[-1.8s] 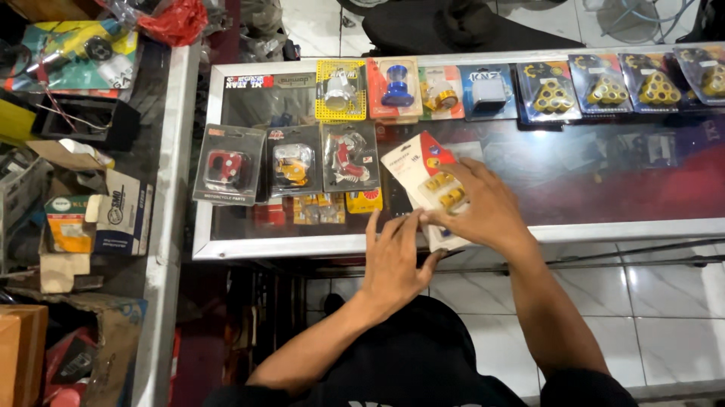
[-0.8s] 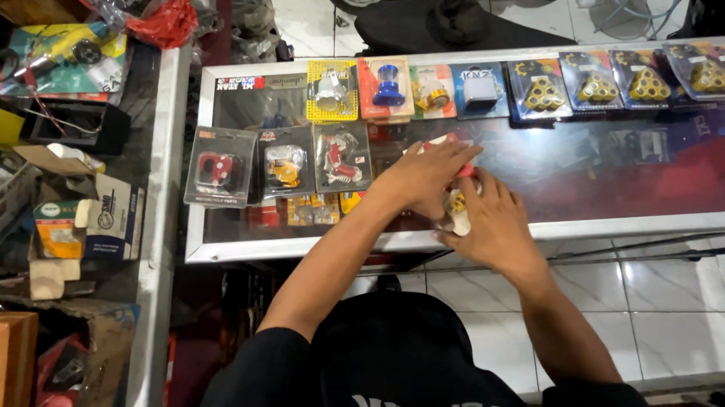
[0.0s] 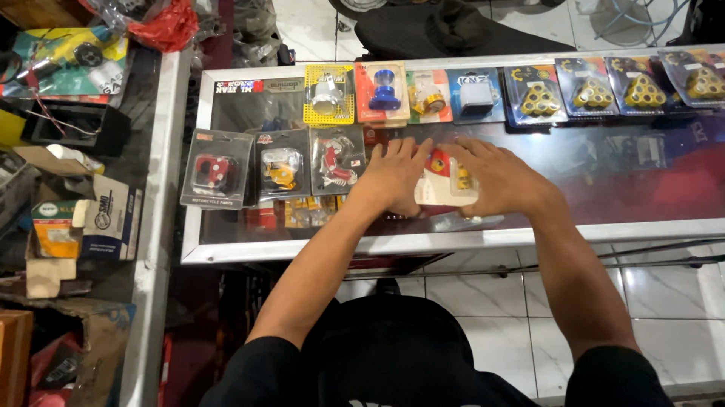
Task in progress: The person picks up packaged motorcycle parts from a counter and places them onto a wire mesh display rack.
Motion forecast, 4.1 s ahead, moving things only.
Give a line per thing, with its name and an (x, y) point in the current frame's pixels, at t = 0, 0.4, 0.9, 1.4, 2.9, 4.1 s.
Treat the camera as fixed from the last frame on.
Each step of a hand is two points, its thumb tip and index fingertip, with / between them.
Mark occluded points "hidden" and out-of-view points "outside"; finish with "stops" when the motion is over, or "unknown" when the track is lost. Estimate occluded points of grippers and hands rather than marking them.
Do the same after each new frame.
white and red blister packs of yellow rollers: (445, 179) (438, 170) (415, 151) (413, 150) (423, 153) (423, 153)
yellow ANOM pack with silver part: (328, 94) (328, 94) (328, 94) (328, 94) (323, 96) (491, 261)
left hand: (419, 219)/(426, 139) (399, 215)/(422, 141) (373, 178)/(378, 138) (372, 145)/(373, 114) (331, 83)/(315, 87) (453, 302)/(489, 189)
right hand: (462, 216)/(441, 145) (445, 210)/(430, 137) (440, 181)/(413, 131) (427, 190)/(408, 131) (325, 85)/(338, 65) (496, 297)/(535, 248)

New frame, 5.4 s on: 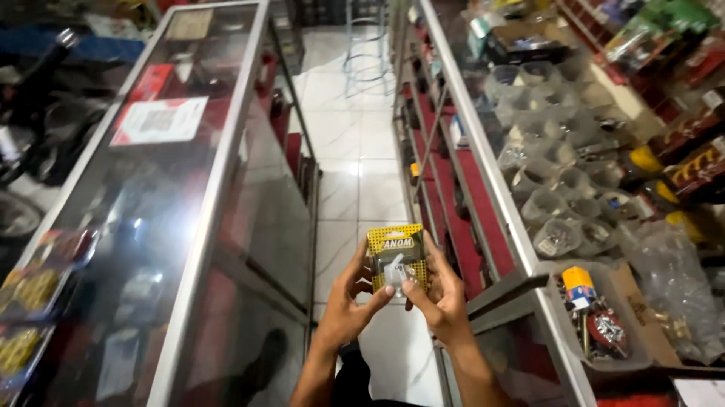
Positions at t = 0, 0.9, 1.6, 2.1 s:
yellow ANOM pack with silver part: (397, 260) (369, 101) (418, 7) outside
left hand: (393, 289)/(367, 234) (371, 138)/(357, 97) (412, 42)/(405, 8) (423, 11)/(425, 12)
right hand: (406, 281)/(426, 231) (377, 131)/(404, 97) (419, 40)/(444, 20) (442, 8)/outside

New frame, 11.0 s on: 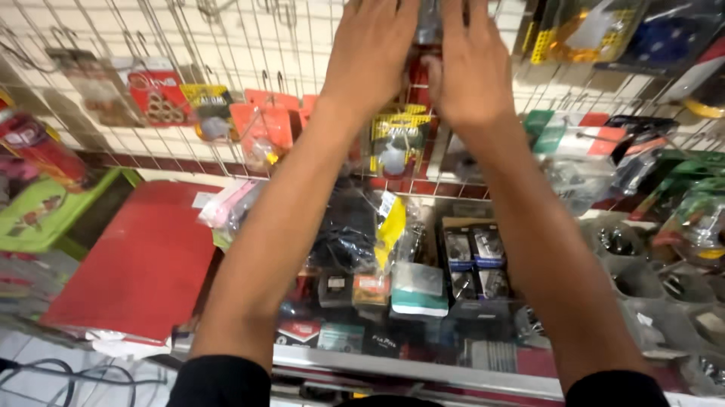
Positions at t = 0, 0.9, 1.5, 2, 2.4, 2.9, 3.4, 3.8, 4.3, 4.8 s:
yellow ANOM pack with silver part: (427, 17) outside hidden hidden hidden hidden hidden hidden hidden hidden
left hand: (403, 50)/outside (395, 276)/(384, 221) outside outside outside outside outside outside outside outside
right hand: (431, 64)/outside (402, 287)/(393, 245) outside outside outside outside outside outside outside outside

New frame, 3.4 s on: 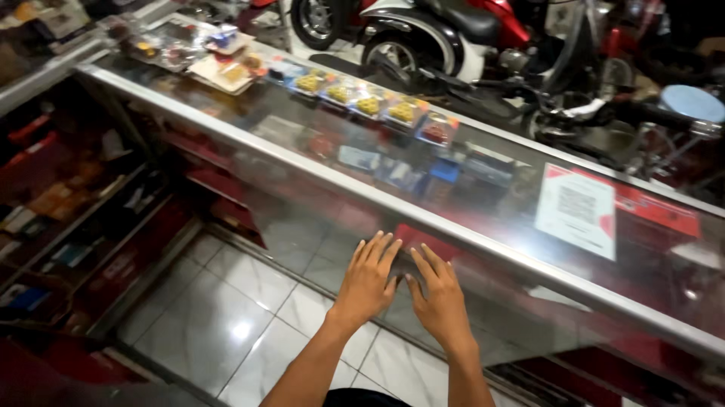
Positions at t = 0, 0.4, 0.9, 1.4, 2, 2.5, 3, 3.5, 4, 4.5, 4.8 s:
yellow ANOM pack with black part: hidden hidden hidden (203, 35) (203, 35) (203, 35) (203, 35) (204, 30) (199, 29) outside outside
left hand: (395, 279)/(397, 240) (289, 243)/(283, 208) (189, 232)/(172, 203) (132, 195)/(112, 169) (131, 116)/(120, 88) (138, 58)/(130, 34) outside (217, 32)/(219, 40) (215, 26)/(222, 31) outside outside
right hand: (408, 278)/(414, 251) (297, 242)/(301, 215) (190, 223)/(185, 199) (136, 182)/(128, 161) (130, 97)/(124, 77) (142, 57)/(143, 38) (155, 4)/outside (195, 17)/(213, 9) (189, 10)/(209, 10) outside outside

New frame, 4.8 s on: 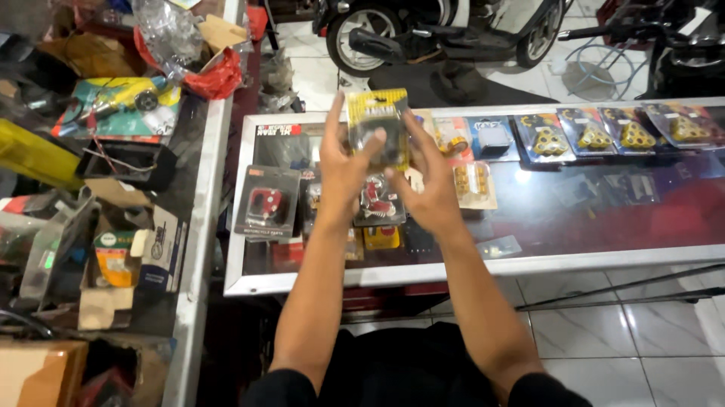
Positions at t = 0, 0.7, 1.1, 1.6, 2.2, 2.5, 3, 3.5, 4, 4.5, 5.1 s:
yellow ANOM pack with black part: (378, 130) (442, 204) (556, 258) outside outside outside outside outside outside outside outside
left hand: (382, 134)/(343, 95) (426, 182)/(417, 166) (540, 224)/(543, 216) outside outside outside outside outside outside outside outside
right hand: (389, 172)/(405, 115) (445, 237)/(470, 185) (548, 290)/(571, 239) outside outside outside outside outside outside outside outside

